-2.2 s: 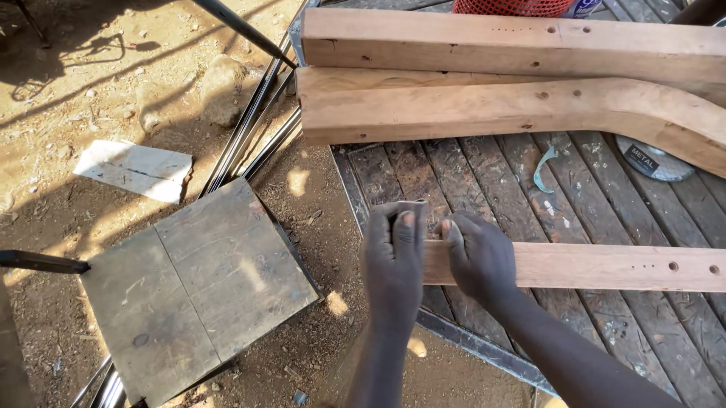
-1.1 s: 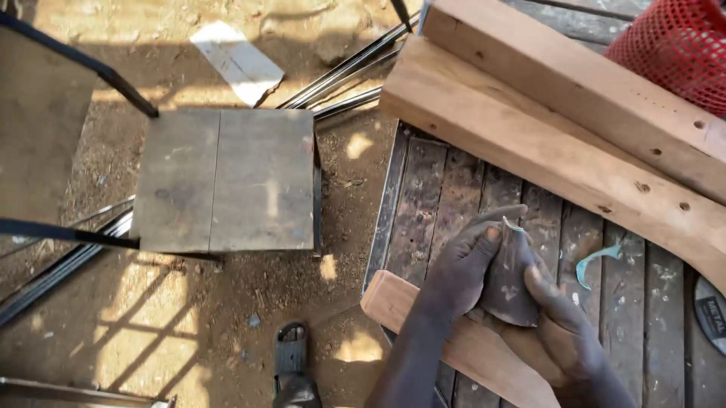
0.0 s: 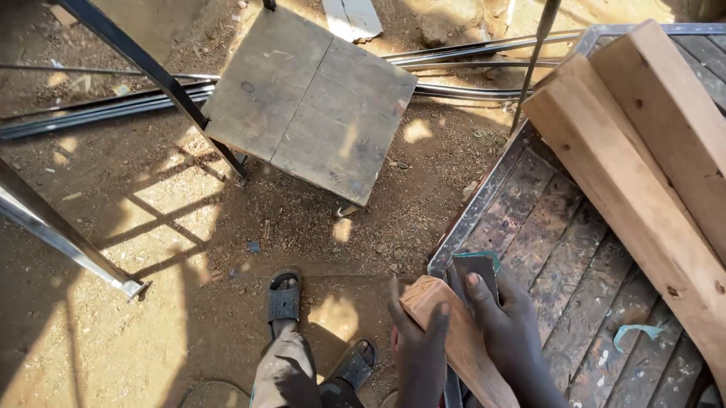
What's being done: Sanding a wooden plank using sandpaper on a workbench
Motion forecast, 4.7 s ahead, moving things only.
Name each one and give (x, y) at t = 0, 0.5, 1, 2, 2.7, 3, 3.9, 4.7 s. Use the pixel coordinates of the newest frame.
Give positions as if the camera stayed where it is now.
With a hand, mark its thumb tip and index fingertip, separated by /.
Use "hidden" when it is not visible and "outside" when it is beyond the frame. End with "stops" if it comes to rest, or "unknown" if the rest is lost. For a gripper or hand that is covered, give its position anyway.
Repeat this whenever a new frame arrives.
folded dark sandpaper: (475, 275) (475, 243) (447, 248) (553, 269) (535, 380) (491, 324) (503, 341) (461, 284)
long straight wooden plank: (463, 346) (502, 337) (504, 340) (503, 327) (517, 336) (569, 399) outside outside
left hand: (444, 302)/(393, 277) (490, 296)/(414, 258) (492, 299)/(413, 255) (496, 290)/(427, 250) (466, 251)/(488, 259) (444, 244)/(466, 250) (438, 248)/(464, 253) (433, 257)/(457, 261)
right hand: (472, 278)/(463, 281) (474, 244)/(472, 275) (448, 255)/(462, 283) (547, 287)/(554, 244) (541, 390)/(540, 358) (498, 348)/(495, 305) (497, 356)/(502, 312) (455, 308)/(467, 268)

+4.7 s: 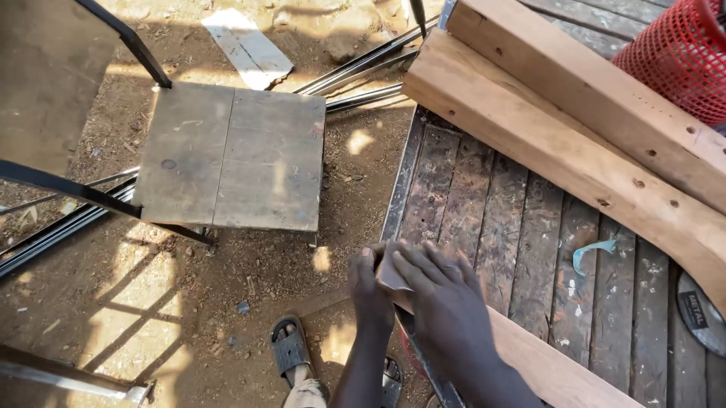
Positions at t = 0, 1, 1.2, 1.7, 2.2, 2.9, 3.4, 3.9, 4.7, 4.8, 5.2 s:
folded dark sandpaper: (394, 270) (404, 293) (397, 297) outside outside outside (425, 256) (291, 243) (258, 226) (260, 232) (291, 251)
long straight wooden plank: (528, 354) (522, 358) (516, 354) (566, 375) (634, 374) (671, 377) (609, 343) (515, 317) (433, 311) (432, 315) (420, 319)
left hand: (363, 254)/(390, 249) (361, 257)/(389, 254) (362, 252)/(392, 255) (352, 238)/(390, 248) (429, 197)/(418, 203) (433, 203)/(413, 215) (372, 203)/(391, 214) (297, 260)/(307, 253) (264, 234)/(260, 219) (267, 234)/(264, 224) (283, 260)/(297, 260)
right hand: (395, 294)/(395, 253) (410, 315)/(405, 270) (419, 325)/(406, 279) (604, 395)/(610, 386) outside outside (425, 278)/(427, 246) (383, 293)/(427, 251) (352, 264)/(368, 254) (356, 236)/(367, 252) (363, 232)/(372, 257)

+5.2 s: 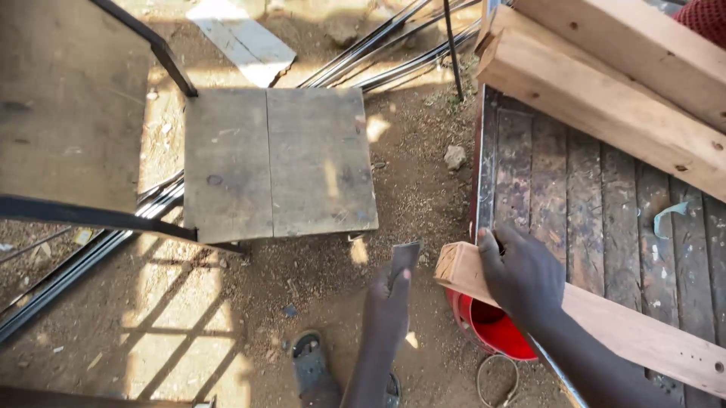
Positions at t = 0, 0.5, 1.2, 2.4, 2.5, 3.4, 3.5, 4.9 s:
folded dark sandpaper: (403, 261) (427, 262) (426, 241) (432, 237) (433, 240) (428, 258) (425, 252) (427, 266)
long straight wooden plank: (590, 315) (564, 303) (576, 298) (586, 298) (580, 293) (575, 296) stops
left hand: (403, 271)/(405, 267) (433, 280)/(431, 252) (430, 259)/(435, 236) (438, 252)/(440, 231) (446, 261)/(449, 235) (434, 275)/(440, 257) (431, 265)/(436, 251) (437, 287)/(439, 262)

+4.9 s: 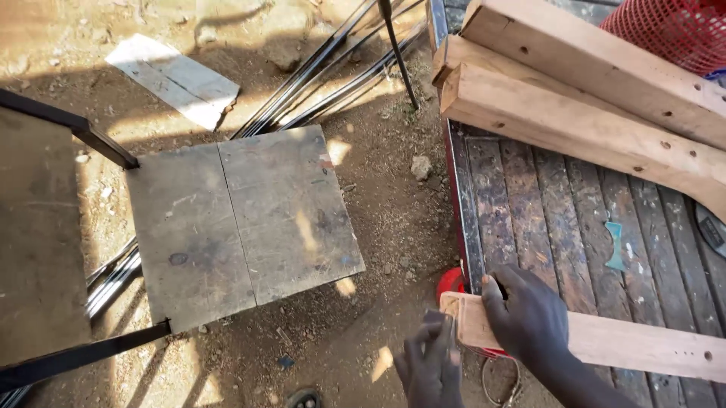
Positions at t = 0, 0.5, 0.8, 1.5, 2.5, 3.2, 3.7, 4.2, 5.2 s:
folded dark sandpaper: (439, 325) (445, 293) (439, 308) (444, 290) (455, 301) (458, 327) (455, 307) (459, 318) (426, 326)
long straight wooden plank: (590, 339) (590, 334) (590, 334) (600, 335) (614, 340) (607, 343) (607, 339) (604, 342) (597, 342)
left hand: (456, 351)/(449, 317) (456, 313)/(449, 278) (463, 331)/(451, 294) (465, 315)/(453, 279) (472, 334)/(467, 292) (483, 358)/(472, 319) (476, 334)/(470, 297) (473, 350)/(475, 312) (430, 333)/(431, 323)

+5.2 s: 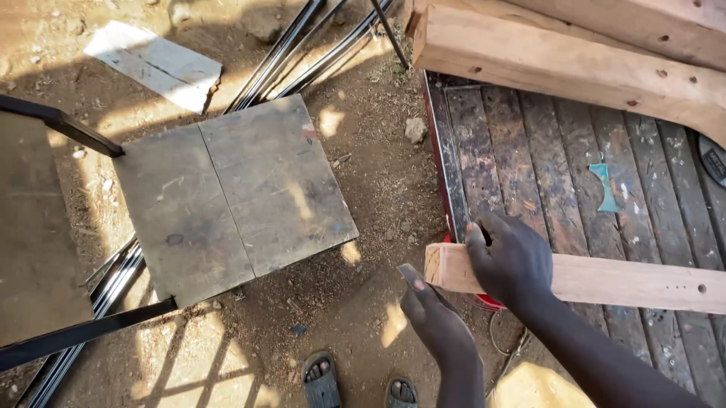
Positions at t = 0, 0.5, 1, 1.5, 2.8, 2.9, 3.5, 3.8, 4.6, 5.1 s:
folded dark sandpaper: (413, 279) (420, 282) (432, 289) (430, 276) (432, 283) (424, 276) (425, 223) (433, 220) (460, 217) (613, 295)
long straight wooden plank: (581, 279) (586, 278) (585, 279) (580, 272) (577, 270) (579, 269) (577, 266) (585, 266) (648, 271) outside
left hand: (416, 285)/(419, 276) (430, 290)/(409, 275) (456, 300)/(430, 278) (454, 294)/(419, 272) (443, 297)/(432, 265) (429, 286)/(427, 259) (427, 229)/(428, 219) (435, 224)/(436, 215) (463, 225)/(458, 205) (582, 270)/(576, 256)
right hand: (473, 231)/(482, 236) (473, 228)/(482, 239) (470, 224)/(483, 241) (470, 219)/(482, 236) (473, 216)/(486, 238) (475, 216)/(482, 233) (474, 214)/(484, 235) (470, 216)/(478, 226) (473, 209)/(481, 221) (640, 288)/(644, 277)

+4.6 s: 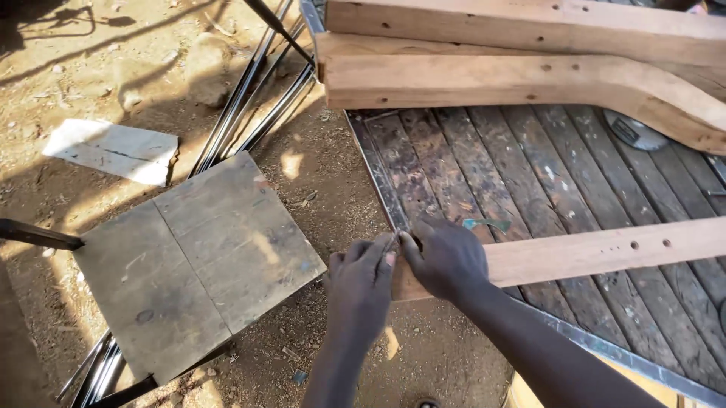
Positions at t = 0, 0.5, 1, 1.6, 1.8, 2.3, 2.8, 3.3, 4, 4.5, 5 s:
folded dark sandpaper: (388, 246) (528, 287) (699, 246) (572, 283) (453, 304) (467, 310) (455, 315) (465, 300) outside (654, 230) (645, 214)
long straight wooden plank: (561, 256) (704, 278) (688, 274) (656, 276) (638, 282) (612, 283) (642, 282) (674, 274) (719, 248) (725, 212) outside
left hand: (389, 254)/(387, 234) (492, 272)/(491, 258) (411, 268)/(416, 272) (402, 272)/(408, 286) (394, 271)/(416, 282) (398, 272)/(415, 284) (392, 275)/(409, 285) (388, 267)/(395, 293) (526, 307)/(506, 259) (546, 177)/(517, 196) (548, 178)/(518, 192)
right hand: (401, 235)/(415, 243) (544, 276)/(548, 265) (677, 262)/(669, 239) (552, 312)/(542, 290) (423, 353)/(406, 319) (451, 362)/(435, 326) (439, 358)/(429, 336) (451, 348)/(442, 323) outside/(720, 238) (609, 252)/(617, 223) (606, 236)/(606, 212)

